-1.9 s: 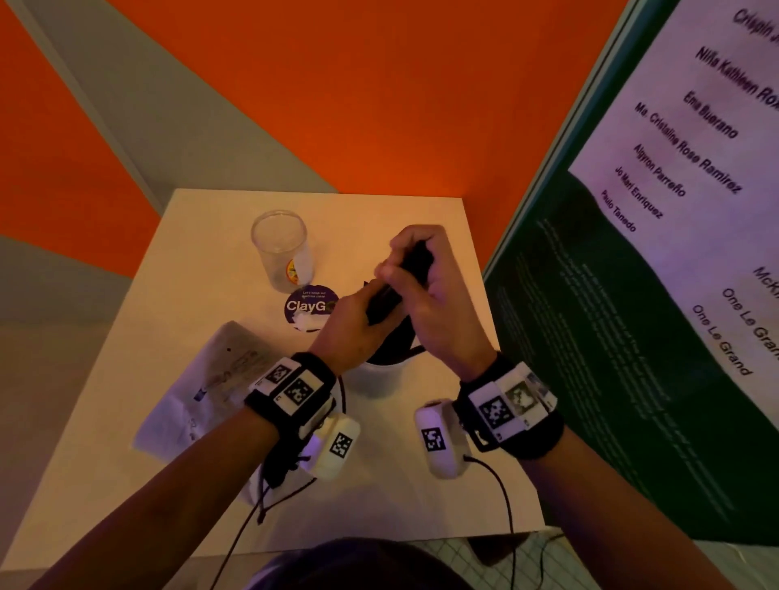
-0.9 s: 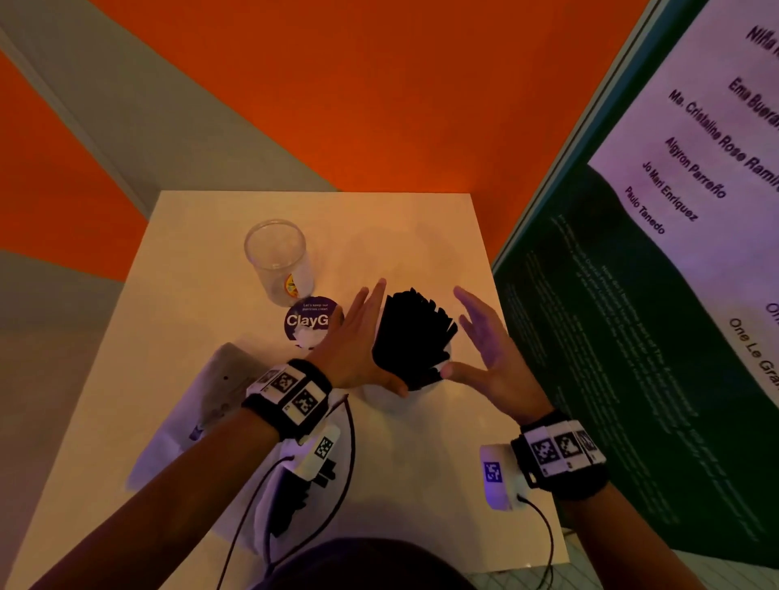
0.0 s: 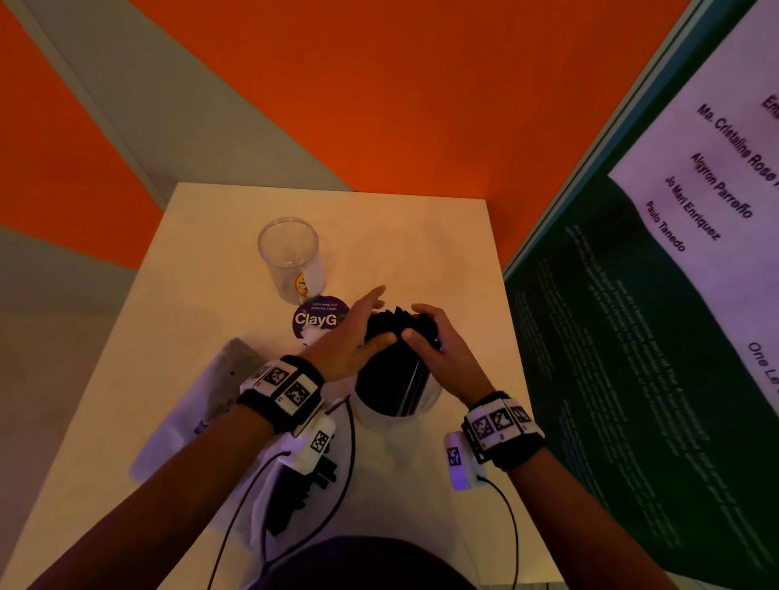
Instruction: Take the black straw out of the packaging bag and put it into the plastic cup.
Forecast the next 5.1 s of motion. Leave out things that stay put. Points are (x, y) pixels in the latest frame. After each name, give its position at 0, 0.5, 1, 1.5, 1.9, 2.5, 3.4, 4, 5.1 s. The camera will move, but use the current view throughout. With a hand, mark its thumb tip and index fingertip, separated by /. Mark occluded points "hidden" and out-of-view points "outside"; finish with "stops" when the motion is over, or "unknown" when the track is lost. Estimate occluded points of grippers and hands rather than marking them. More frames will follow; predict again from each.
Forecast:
white packaging bag: (234, 433) (235, 434) (226, 445) (212, 453) (210, 460) (221, 457) (221, 457) (221, 452) (218, 450)
small bunch of black straws: hidden hidden hidden (305, 436) (329, 455) (406, 389) (450, 339) hidden hidden
left hand: (393, 336)/(383, 290) (336, 430)/(327, 367) (275, 433)/(288, 405) (270, 442)/(284, 411) (330, 478)/(339, 414) (391, 409)/(393, 400) (399, 386)/(384, 318) (297, 435)/(303, 401) (282, 447)/(290, 418)
right hand: (405, 332)/(413, 305) (332, 438)/(336, 443) (279, 454)/(292, 428) (282, 457)/(290, 430) (353, 471)/(357, 457) (441, 324)/(409, 356) (443, 309)/(444, 295) (311, 457)/(301, 468) (279, 457)/(290, 448)

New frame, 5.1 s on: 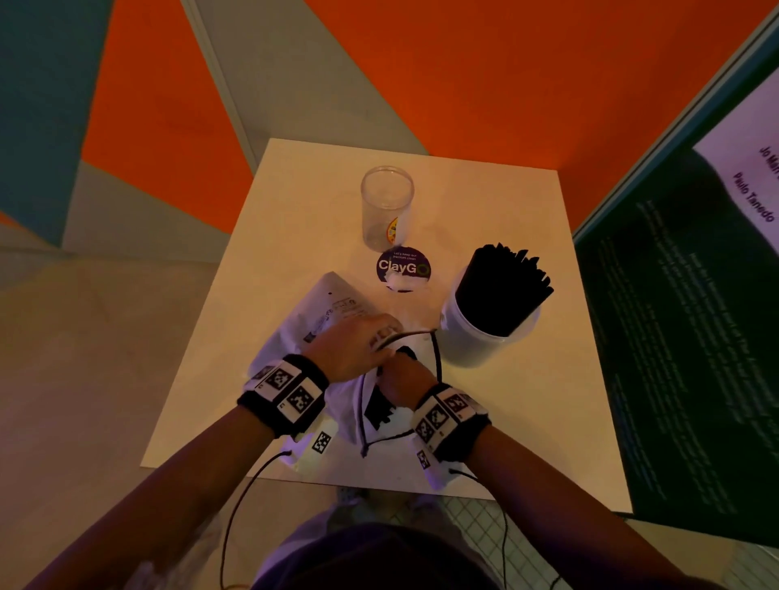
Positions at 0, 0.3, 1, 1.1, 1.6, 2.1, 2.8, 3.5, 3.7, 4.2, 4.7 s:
small bunch of black straws: (403, 356) (434, 362) (528, 306) (533, 303) (588, 231) hidden hidden hidden hidden hidden hidden
left hand: (398, 351)/(402, 330) (439, 380)/(445, 336) (504, 318)/(513, 303) (515, 315)/(526, 298) (572, 279)/(552, 225) (498, 318)/(465, 241) (507, 293)/(502, 257) (487, 306)/(477, 233) (475, 305)/(459, 237) (424, 356)/(419, 318) (409, 351)/(411, 325)
right hand: (381, 370)/(386, 368) (454, 376)/(463, 385) (572, 238)/(532, 261) (584, 229)/(542, 249) (603, 211)/(629, 180) (537, 266)/(563, 228) (492, 273)/(505, 254) (500, 292)/(507, 258) (538, 296)/(529, 270) (434, 399)/(433, 401) (387, 376)/(390, 354)

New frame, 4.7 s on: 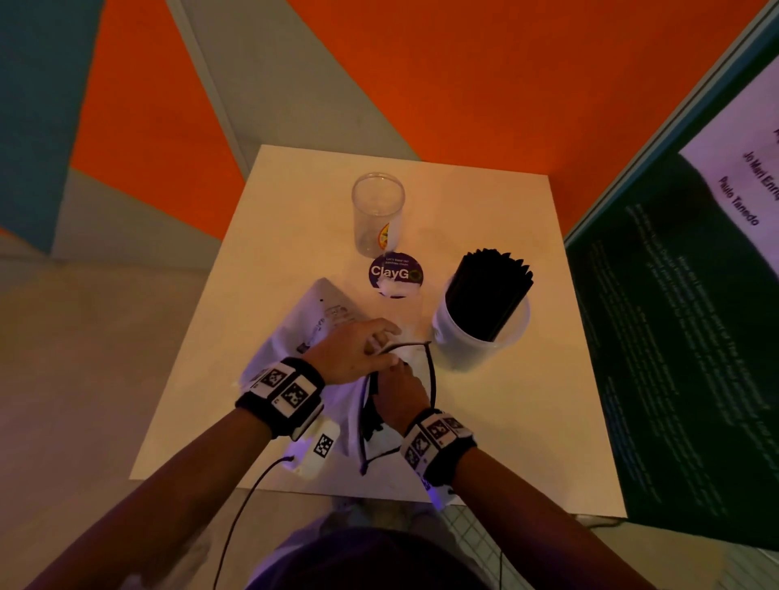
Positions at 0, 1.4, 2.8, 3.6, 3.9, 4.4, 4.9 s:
white packaging bag: (329, 365) (372, 367) (354, 368) (316, 366) (316, 368) (345, 369) (378, 365)
small bunch of black straws: hidden hidden hidden (400, 372) (398, 371) (431, 376) (506, 310)
left hand: (399, 358)/(401, 332) (492, 328)/(497, 323) (398, 357)/(403, 334) (396, 364)/(400, 341) (395, 360)/(399, 340) (442, 397)/(445, 346) (492, 323)/(499, 326)
right hand: (378, 383)/(381, 361) (503, 299)/(501, 263) (397, 391)/(394, 397) (366, 393)/(376, 367) (369, 390)/(372, 381) (452, 388)/(460, 384) (533, 250)/(516, 265)

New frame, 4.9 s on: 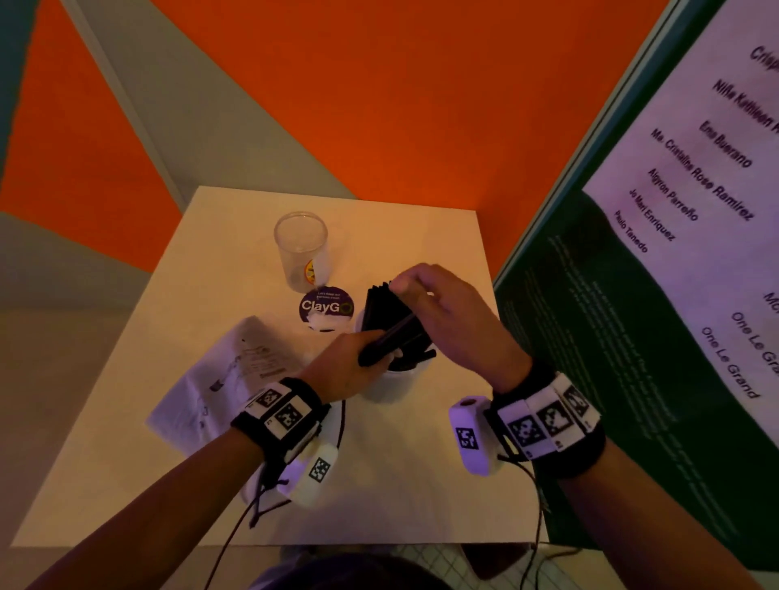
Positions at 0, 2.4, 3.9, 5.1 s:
small bunch of black straws: hidden (306, 403) (444, 306) hidden
left hand: (394, 352)/(397, 356) (291, 393)/(301, 371) (403, 340)/(372, 266) (389, 344)/(393, 280)
right hand: (390, 283)/(388, 297) (289, 424)/(297, 425) (452, 278)/(447, 272) (394, 335)/(405, 284)

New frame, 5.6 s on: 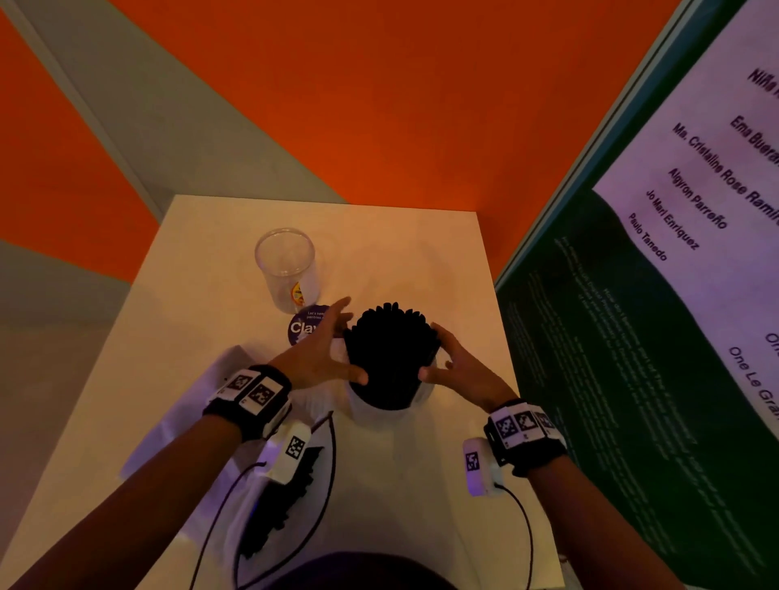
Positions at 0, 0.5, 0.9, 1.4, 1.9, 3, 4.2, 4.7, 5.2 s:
white packaging bag: (226, 448) (224, 454) (203, 468) (183, 481) (181, 486) (216, 498) (208, 485) (171, 493) (166, 489)
small bunch of black straws: hidden hidden hidden (300, 449) (303, 446) (401, 403) hidden hidden hidden
left hand: (369, 372)/(350, 298) (297, 467)/(299, 420) (262, 461)/(270, 425) (259, 465)/(268, 427) (266, 454)/(274, 420) (382, 418)/(393, 403) (296, 455)/(306, 413) (278, 454)/(290, 428) (268, 459)/(281, 433)
right hand: (414, 372)/(428, 327) (325, 509)/(328, 515) (264, 465)/(271, 464) (271, 470)/(290, 441) (273, 473)/(291, 445) (424, 356)/(394, 365) (390, 400)/(376, 395) (268, 476)/(280, 450) (266, 478)/(276, 469)

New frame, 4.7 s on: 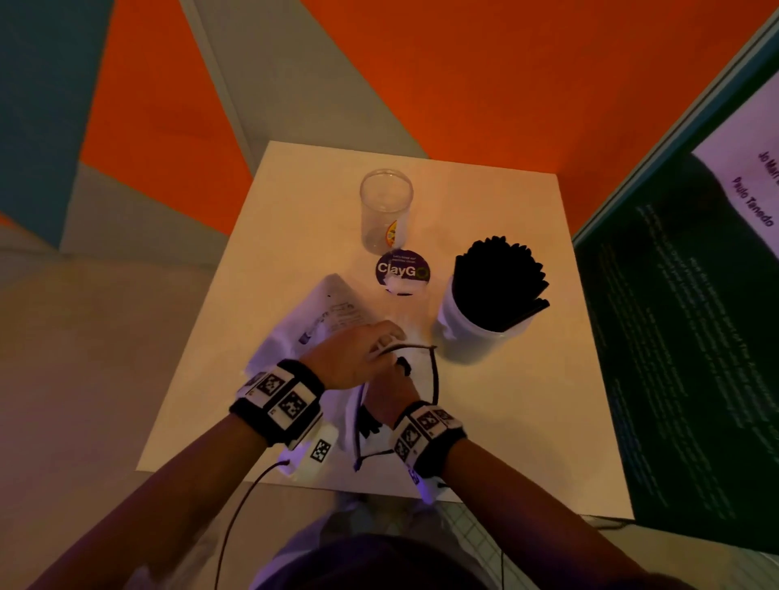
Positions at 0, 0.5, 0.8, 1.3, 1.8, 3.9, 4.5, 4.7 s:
white packaging bag: (333, 360) (323, 361) (332, 364) (358, 357) (358, 357) (324, 365) (357, 357) (357, 357)
small bunch of black straws: hidden (394, 368) (423, 379) (509, 338) (561, 269) hidden hidden hidden
small bunch of black straws: hidden hidden hidden hidden hidden (374, 386) (494, 348) (507, 333)
left hand: (397, 355)/(405, 337) (389, 358)/(397, 340) (428, 377)/(429, 344) (479, 358)/(488, 353) (540, 307)/(548, 282) (386, 360)/(396, 329) (474, 357)/(484, 345) (495, 345)/(509, 331)
right hand: (369, 385)/(376, 368) (372, 384)/(376, 380) (447, 402)/(452, 408) (549, 303)/(527, 308) (571, 264)/(600, 227) (379, 388)/(384, 389) (510, 324)/(508, 325) (526, 289)/(510, 303)

